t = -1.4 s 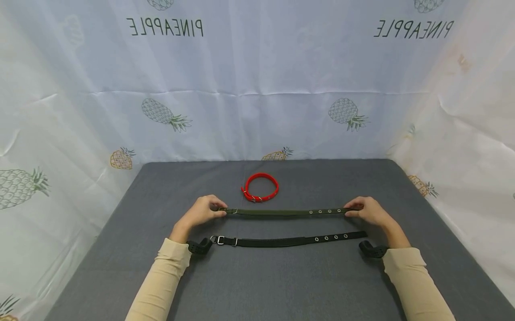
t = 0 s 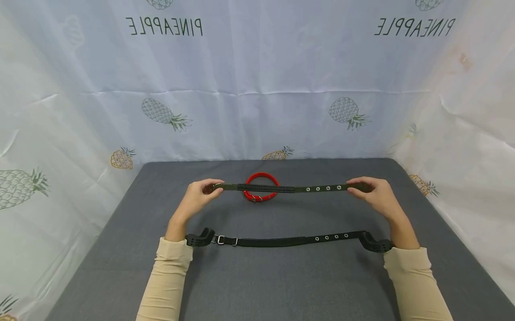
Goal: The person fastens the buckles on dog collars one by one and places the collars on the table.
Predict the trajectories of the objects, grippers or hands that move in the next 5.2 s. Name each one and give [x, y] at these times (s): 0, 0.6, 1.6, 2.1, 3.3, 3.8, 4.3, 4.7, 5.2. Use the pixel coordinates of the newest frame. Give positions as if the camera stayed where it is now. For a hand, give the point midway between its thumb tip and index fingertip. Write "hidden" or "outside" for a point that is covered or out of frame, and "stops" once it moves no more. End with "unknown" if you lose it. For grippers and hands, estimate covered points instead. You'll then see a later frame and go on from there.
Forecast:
olive green dog collar: [285, 189] [281, 202] [280, 218] [283, 229] [278, 212] stops
left hand: [222, 189] [233, 188] [257, 188] [266, 195] [269, 205] [270, 208] stops
right hand: [349, 188] [331, 183] [295, 187] [289, 192] [281, 201] [281, 204] [279, 205] stops

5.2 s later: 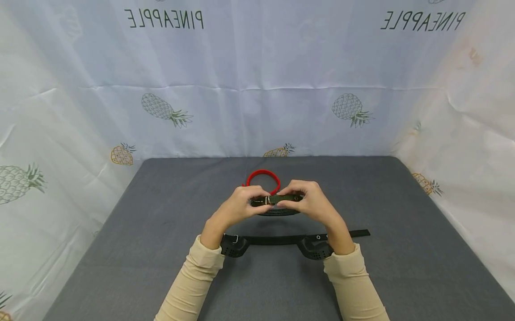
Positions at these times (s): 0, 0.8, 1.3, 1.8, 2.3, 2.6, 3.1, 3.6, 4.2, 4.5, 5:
left hand: [272, 207] [272, 208] [271, 207] [272, 207] [274, 203] [272, 195] [271, 194] [272, 195] [272, 195] [272, 196] [268, 193]

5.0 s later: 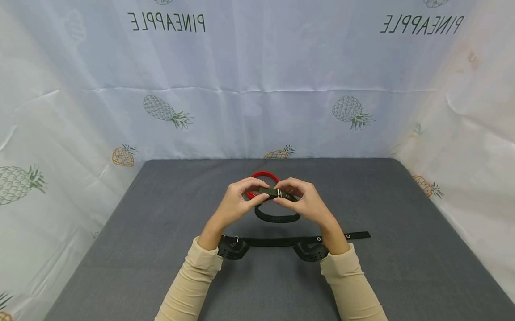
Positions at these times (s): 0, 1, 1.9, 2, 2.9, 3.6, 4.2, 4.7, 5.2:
left hand: [268, 195] [257, 188] [265, 188] [267, 189] [271, 195] [271, 195] [268, 198] [271, 195] [277, 205]
right hand: [275, 197] [279, 194] [281, 190] [281, 191] [276, 191] [272, 192] [272, 193] [275, 188] [279, 184]

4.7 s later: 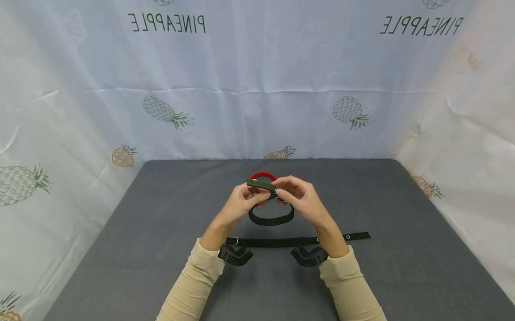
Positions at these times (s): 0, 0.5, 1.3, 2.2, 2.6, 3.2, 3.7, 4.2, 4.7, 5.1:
left hand: [270, 195] [277, 205] [277, 200] stops
right hand: [274, 189] [279, 185] [280, 185] [281, 188] [281, 190] [283, 195] [283, 196] [278, 193] [280, 200] [281, 201]

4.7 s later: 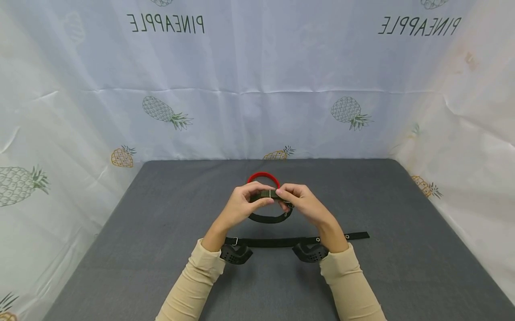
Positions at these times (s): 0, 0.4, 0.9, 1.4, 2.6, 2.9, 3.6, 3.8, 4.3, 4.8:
olive green dog collar: [268, 219] [270, 219] [267, 218] [269, 216] [286, 192] [291, 188] [296, 182] [297, 182] stops
left hand: [273, 198] [274, 198] [270, 192] [269, 193] [252, 184] stops
right hand: [279, 200] [279, 201] [280, 192] [286, 194] [295, 185] [296, 186] [298, 189] [298, 191] [297, 193] [295, 198]

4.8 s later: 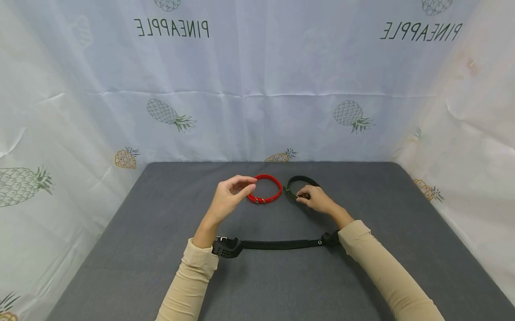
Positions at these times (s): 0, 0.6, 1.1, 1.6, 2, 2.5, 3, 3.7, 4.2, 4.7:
black dog collar: [291, 244] [291, 244] [291, 244] [291, 244] [291, 244] [291, 244] [291, 244] [292, 245] [292, 242] [289, 233]
left hand: [255, 186] [254, 186] [251, 185] [239, 189] [235, 198] [232, 221] [233, 233] [232, 247] [231, 246] [230, 231]
right hand: [297, 200] [296, 204] [295, 202] [307, 197] [320, 208] [339, 224] [351, 236] [355, 244] [354, 243] [353, 236]

